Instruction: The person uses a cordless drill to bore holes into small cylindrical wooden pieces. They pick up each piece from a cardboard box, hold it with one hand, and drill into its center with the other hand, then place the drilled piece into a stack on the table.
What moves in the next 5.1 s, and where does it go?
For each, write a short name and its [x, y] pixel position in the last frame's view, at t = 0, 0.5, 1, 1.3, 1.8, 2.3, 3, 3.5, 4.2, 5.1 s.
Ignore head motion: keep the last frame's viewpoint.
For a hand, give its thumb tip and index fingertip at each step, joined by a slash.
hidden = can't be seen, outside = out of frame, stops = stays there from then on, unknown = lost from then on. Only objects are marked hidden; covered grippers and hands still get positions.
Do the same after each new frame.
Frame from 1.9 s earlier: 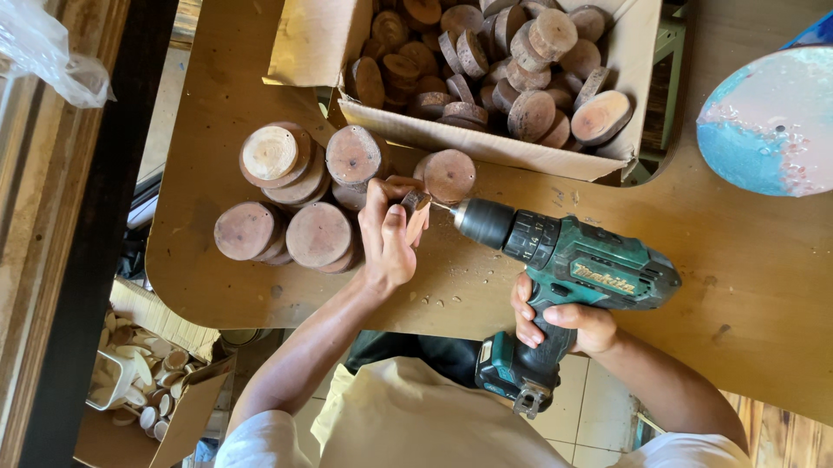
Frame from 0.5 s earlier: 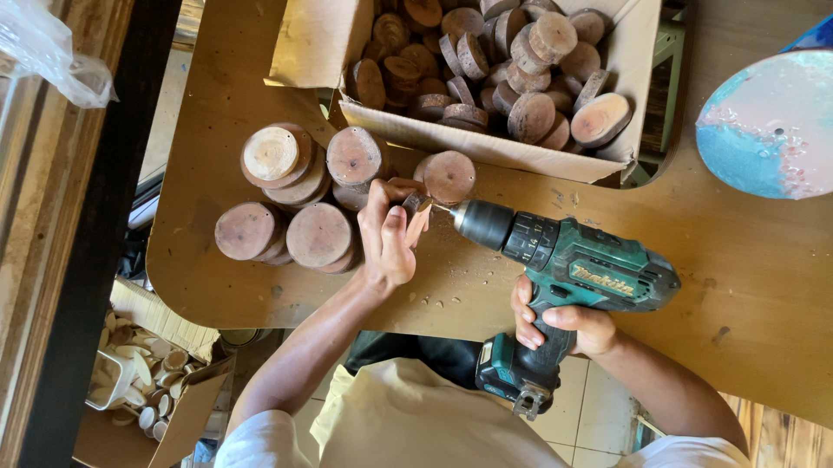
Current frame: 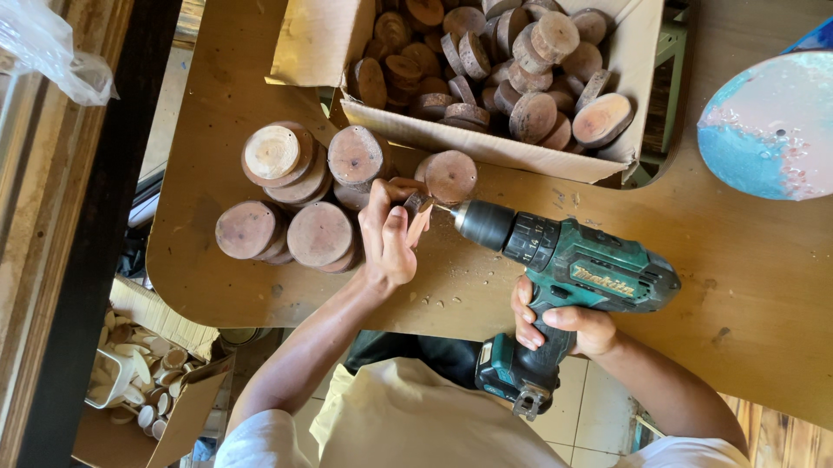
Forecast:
left hand: [395, 203]/[420, 191] [393, 201]/[420, 190] [390, 204]/[421, 193] [393, 209]/[412, 203] [394, 210]/[418, 199] [394, 210]/[416, 201] [397, 211]/[414, 210] [398, 210]/[410, 215] stops

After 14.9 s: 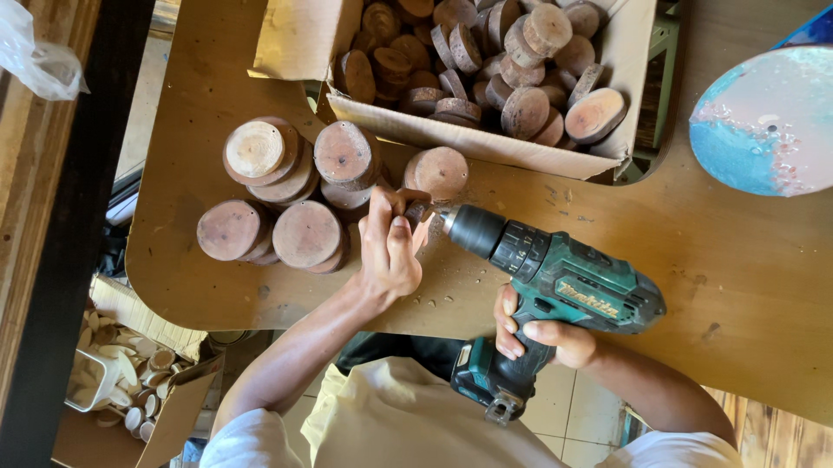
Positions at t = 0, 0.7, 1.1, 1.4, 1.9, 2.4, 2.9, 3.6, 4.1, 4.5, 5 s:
small wooden disc with bark edge: [415, 220] [422, 227] [430, 216] [425, 215] [432, 221] [422, 224] [426, 222] [430, 224] [430, 225] [429, 224] [421, 219]
left hand: [393, 216]/[403, 220] [397, 226]/[403, 219] [407, 214]/[433, 187] [397, 213]/[434, 185] [420, 236]/[457, 196] [406, 227]/[446, 198] [412, 227]/[448, 199] [419, 233]/[454, 207] [415, 235]/[452, 208] [417, 232]/[451, 206] [413, 227]/[448, 200]

